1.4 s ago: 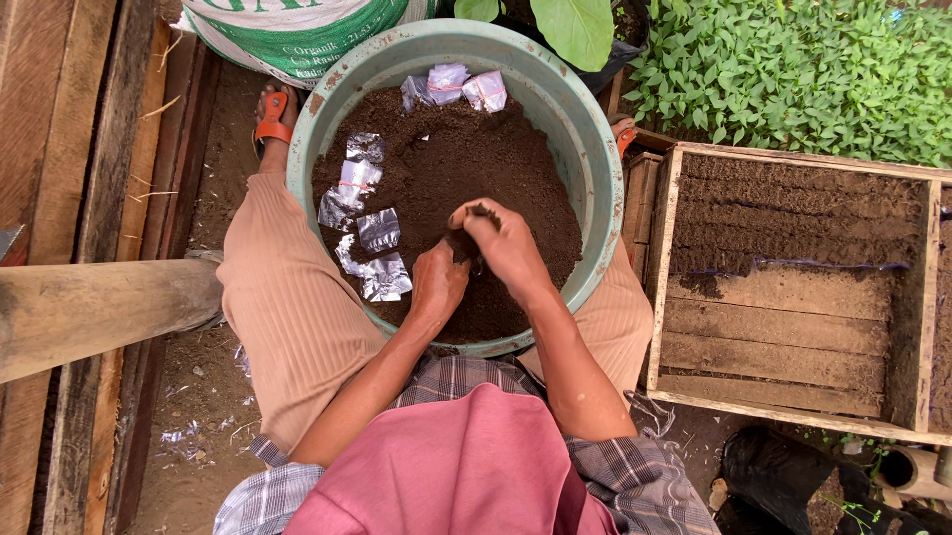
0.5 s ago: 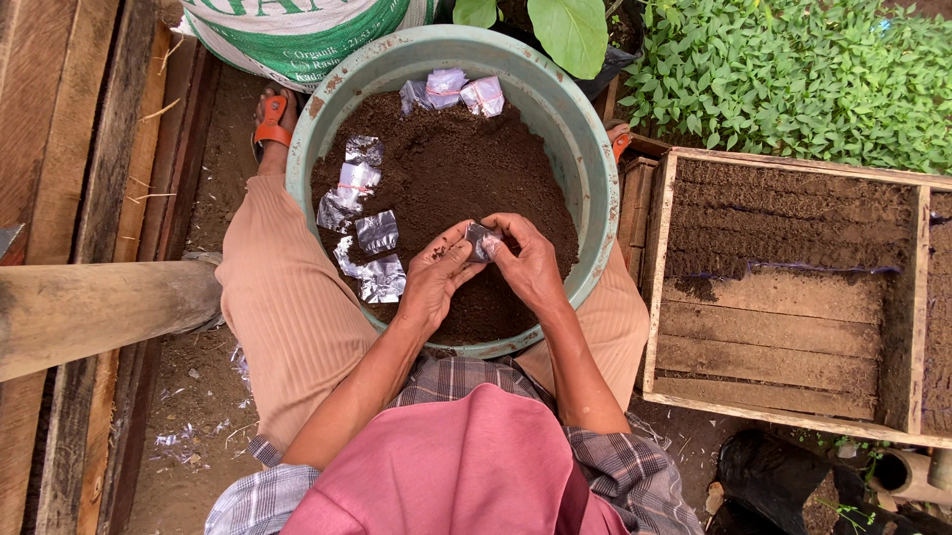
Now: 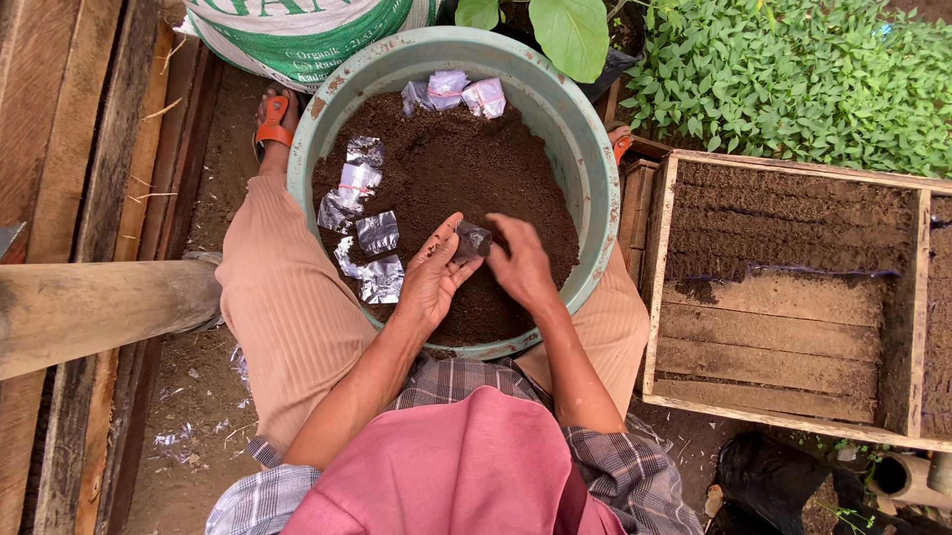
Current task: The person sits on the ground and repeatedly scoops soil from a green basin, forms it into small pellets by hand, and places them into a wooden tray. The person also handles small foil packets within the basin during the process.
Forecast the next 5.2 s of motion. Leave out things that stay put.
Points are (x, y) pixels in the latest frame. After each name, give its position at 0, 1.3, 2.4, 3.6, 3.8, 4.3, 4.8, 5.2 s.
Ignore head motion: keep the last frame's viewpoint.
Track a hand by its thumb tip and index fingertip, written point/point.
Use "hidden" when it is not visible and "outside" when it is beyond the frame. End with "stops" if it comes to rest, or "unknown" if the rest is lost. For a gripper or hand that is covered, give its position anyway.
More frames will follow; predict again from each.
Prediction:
small plastic seedling bag: (472, 241) (460, 246) (497, 249) hidden hidden hidden hidden hidden
small plastic seedling bag: (376, 232) (376, 232) (376, 232) (442, 214) (465, 224) (480, 248) (467, 252) (469, 255)
left hand: (457, 237)/(458, 217) (447, 233)/(448, 222) (468, 255)/(471, 230) (427, 208)/(426, 200) (462, 227)/(455, 206) (470, 241)/(471, 234) (463, 250)/(469, 252) (457, 250)/(463, 245)
right hand: (493, 248)/(488, 218) (473, 270)/(478, 241) (490, 243)/(496, 229) (730, 281)/(737, 288) (734, 254)/(745, 261) (499, 247)/(490, 244) (455, 270)/(469, 270) (476, 221)/(485, 217)

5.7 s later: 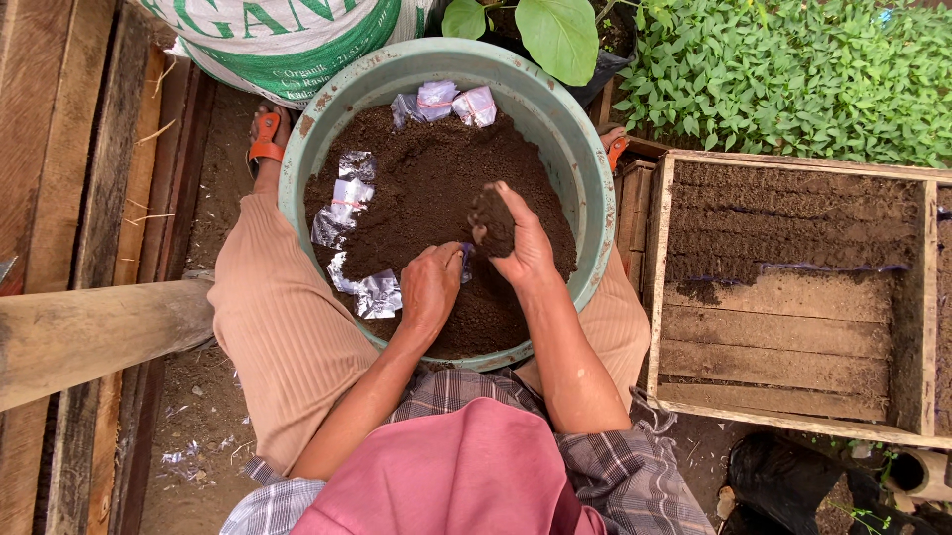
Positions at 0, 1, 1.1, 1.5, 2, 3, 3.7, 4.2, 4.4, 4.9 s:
small plastic seedling bag: (464, 262) (451, 268) (457, 269) (437, 247) (441, 246) (570, 257) hidden hidden hidden hidden
small plastic seedling bag: (379, 293) (379, 293) (379, 293) (379, 293) (379, 293) (384, 290) (405, 253) (474, 257) (472, 265) (457, 266)
left hand: (456, 253)/(460, 245) (442, 269)/(439, 240) (445, 260)/(441, 243) (419, 239)/(422, 225) (429, 241)/(432, 228) (382, 278)/(381, 248) (419, 245)/(414, 243) (485, 250)/(480, 242) (481, 258)/(475, 254) (452, 272)/(423, 274)
right hand: (493, 186)/(488, 188) (464, 264)/(462, 249) (471, 257)/(467, 247) (461, 243)/(455, 219) (460, 250)/(457, 229) (567, 254)/(573, 238) (757, 280)/(760, 276) (661, 218)/(654, 210) (532, 249)/(519, 237) (486, 264)/(479, 264)

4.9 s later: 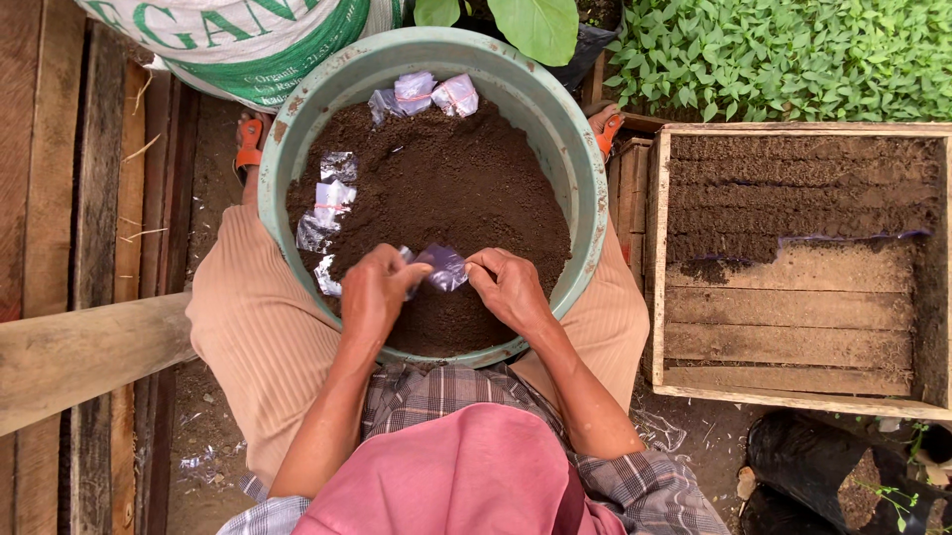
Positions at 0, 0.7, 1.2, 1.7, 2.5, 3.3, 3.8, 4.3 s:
small plastic seedling bag: (443, 266) (422, 276) (387, 262) (441, 264) (437, 269) (424, 264) (418, 251) (430, 262)
small plastic seedling bag: hidden (352, 273) (349, 247) (347, 267) stops
left hand: (435, 273)/(407, 278) (424, 278)/(414, 275) (343, 244)/(346, 236) (439, 253)/(441, 253) (429, 262)/(430, 259) (410, 255)/(418, 242) (407, 246)/(410, 228) (428, 253)/(436, 244)
right hand: (469, 263)/(462, 264) (433, 278)/(444, 284) (411, 304)/(417, 296) (460, 257)/(474, 253) (431, 187)/(422, 200) (445, 245)/(432, 236) (450, 255)/(444, 244) (442, 247)/(431, 235)

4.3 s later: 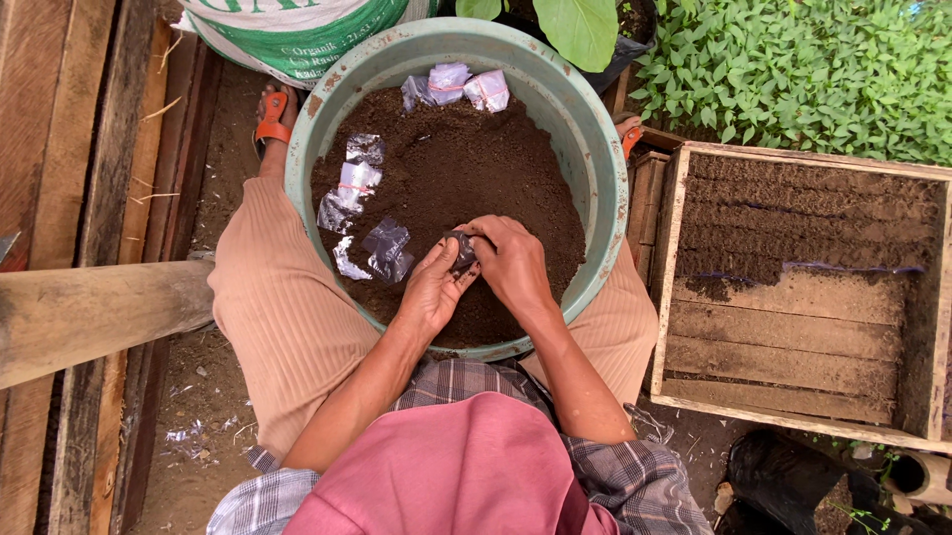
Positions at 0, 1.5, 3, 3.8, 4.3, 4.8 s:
small plastic seedling bag: (385, 241) (479, 210) (461, 247) stops
left hand: (453, 242)/(460, 234) (435, 207)/(441, 199) (443, 247)/(452, 245) (446, 246)/(448, 246) (448, 253)/(448, 243) (439, 240)/(447, 230)
right hand: (475, 236)/(465, 223) (776, 276)/(777, 270) (461, 290)/(476, 245) (469, 168)/(459, 162) (458, 226)/(447, 218) (469, 237)/(460, 230)

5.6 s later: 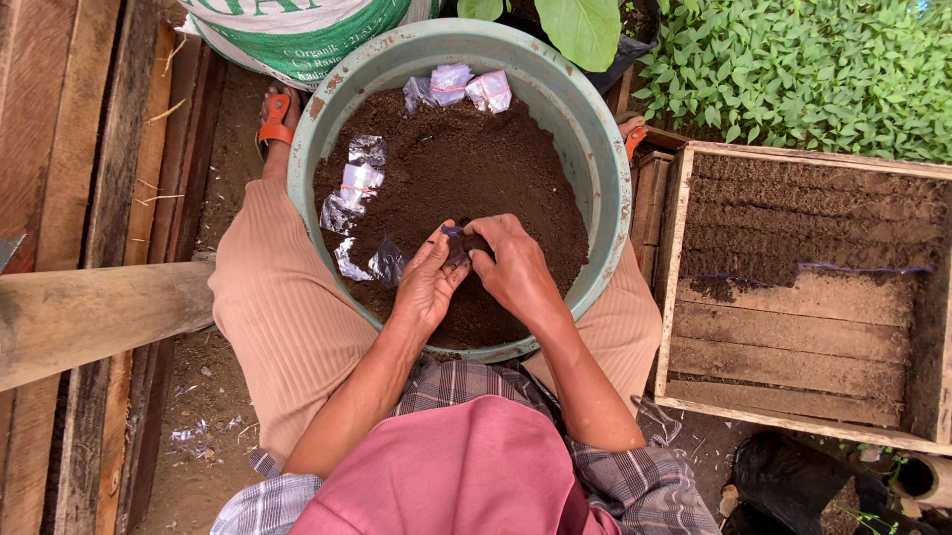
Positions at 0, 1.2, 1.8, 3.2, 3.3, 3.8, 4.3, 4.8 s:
small plastic seedling bag: (455, 248) (749, 267) (808, 267) hidden hidden hidden hidden hidden
small plastic seedling bag: (388, 263) (375, 257) (423, 240) (487, 251) (487, 253) (462, 253) (458, 245) (453, 254)
left hand: (444, 239)/(448, 224) (386, 264)/(374, 250) (425, 227)/(421, 226) (481, 265)/(479, 258) (482, 258)/(482, 259) (459, 247)/(463, 246) (453, 241)/(458, 237) (444, 248)/(446, 247)
right hand: (475, 253)/(466, 233) (741, 262)/(748, 253) (801, 276)/(810, 267) (483, 269)/(503, 285) (475, 273)/(496, 286) (466, 293)/(475, 262) (498, 190)/(486, 197) (464, 171)/(453, 186)

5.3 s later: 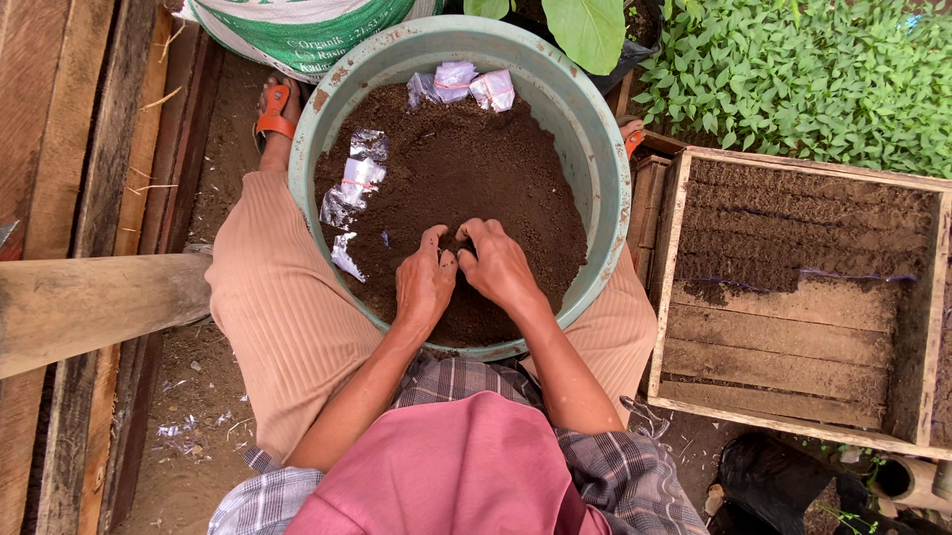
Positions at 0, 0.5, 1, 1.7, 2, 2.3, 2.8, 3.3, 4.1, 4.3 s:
small plastic seedling bag: (454, 257) (458, 260) (468, 252) (468, 252) (463, 245) (460, 244) (459, 252) (459, 248) (483, 256) (506, 260)
left hand: (442, 252)/(437, 225) (427, 243)/(437, 230) (451, 245)/(462, 234) (456, 241)/(459, 220) (445, 234)/(451, 217) (445, 234)/(450, 220) (446, 237)/(452, 225) (449, 230)/(445, 216) (476, 255)/(477, 238) (438, 254)/(446, 232)
right hand: (462, 256)/(462, 238) (479, 244)/(480, 227) (480, 252)/(474, 241) (484, 243)/(478, 224) (464, 254)/(469, 224) (487, 250)/(483, 233) (474, 251)/(459, 225) (482, 275)/(480, 255) (466, 253)/(481, 230) (507, 248)/(509, 238)

